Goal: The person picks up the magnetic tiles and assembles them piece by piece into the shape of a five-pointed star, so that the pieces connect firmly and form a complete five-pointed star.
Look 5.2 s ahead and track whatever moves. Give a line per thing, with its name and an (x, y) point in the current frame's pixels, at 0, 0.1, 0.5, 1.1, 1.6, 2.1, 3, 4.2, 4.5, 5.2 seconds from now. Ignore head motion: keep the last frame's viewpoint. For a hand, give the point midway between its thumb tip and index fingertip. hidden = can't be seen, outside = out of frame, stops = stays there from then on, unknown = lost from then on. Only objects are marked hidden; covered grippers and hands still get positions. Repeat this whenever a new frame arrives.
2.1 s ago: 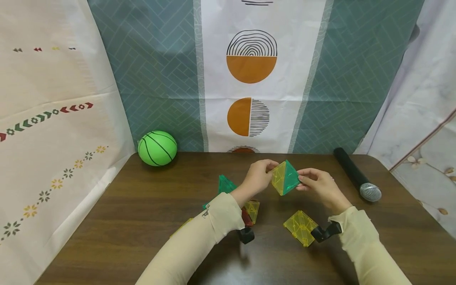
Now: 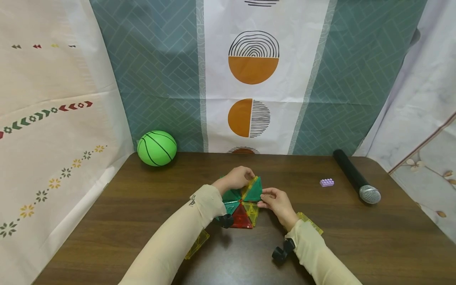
yellow magnetic tile pyramid: (308, 222) (308, 222) (308, 222) (308, 222) (308, 222) (308, 222) (299, 230) (299, 228) (290, 216) (274, 215)
left hand: (249, 180) (250, 181) (250, 183) (254, 176) (273, 184) (286, 206) (299, 233) (301, 230) (292, 221) (262, 210)
right hand: (259, 194) (259, 196) (259, 198) (270, 189) (282, 187) (292, 196) (306, 218) (306, 220) (300, 211) (281, 202)

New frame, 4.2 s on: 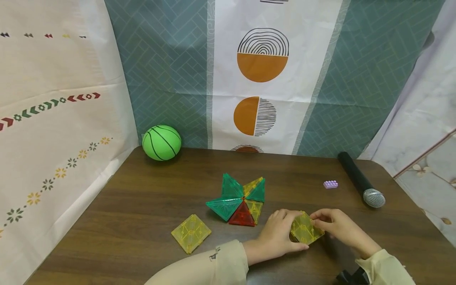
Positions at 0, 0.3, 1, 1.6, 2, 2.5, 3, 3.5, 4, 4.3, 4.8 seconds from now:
yellow magnetic tile pyramid: (305, 228) (296, 216) (280, 214) (268, 214) (265, 214) stops
left hand: (304, 230) (295, 221) (265, 209) (258, 228) (254, 227) (257, 227) (258, 223) (259, 221) (258, 225) (253, 228) (226, 232)
right hand: (309, 221) (303, 211) (285, 201) (268, 202) (266, 201) (264, 202) (263, 202) (262, 201) (265, 200) (265, 196) (253, 204)

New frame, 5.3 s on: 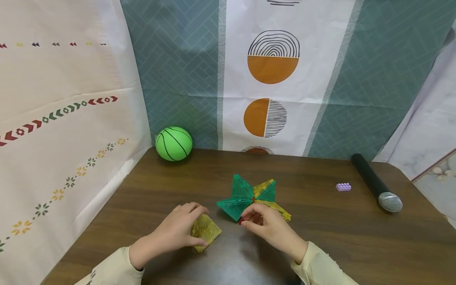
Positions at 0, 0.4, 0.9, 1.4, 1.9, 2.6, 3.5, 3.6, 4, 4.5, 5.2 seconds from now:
yellow magnetic tile pyramid: (205, 231) (204, 232) (203, 232) (206, 233) (213, 228) (240, 218) (250, 218) stops
left hand: (205, 230) (201, 236) (201, 236) (203, 240) (209, 238) (236, 227) (250, 223) (249, 222) (249, 222) (249, 225) (248, 227)
right hand: (239, 222) (223, 231) (216, 233) (217, 228) (224, 222) (251, 214) (258, 221) (258, 221) stops

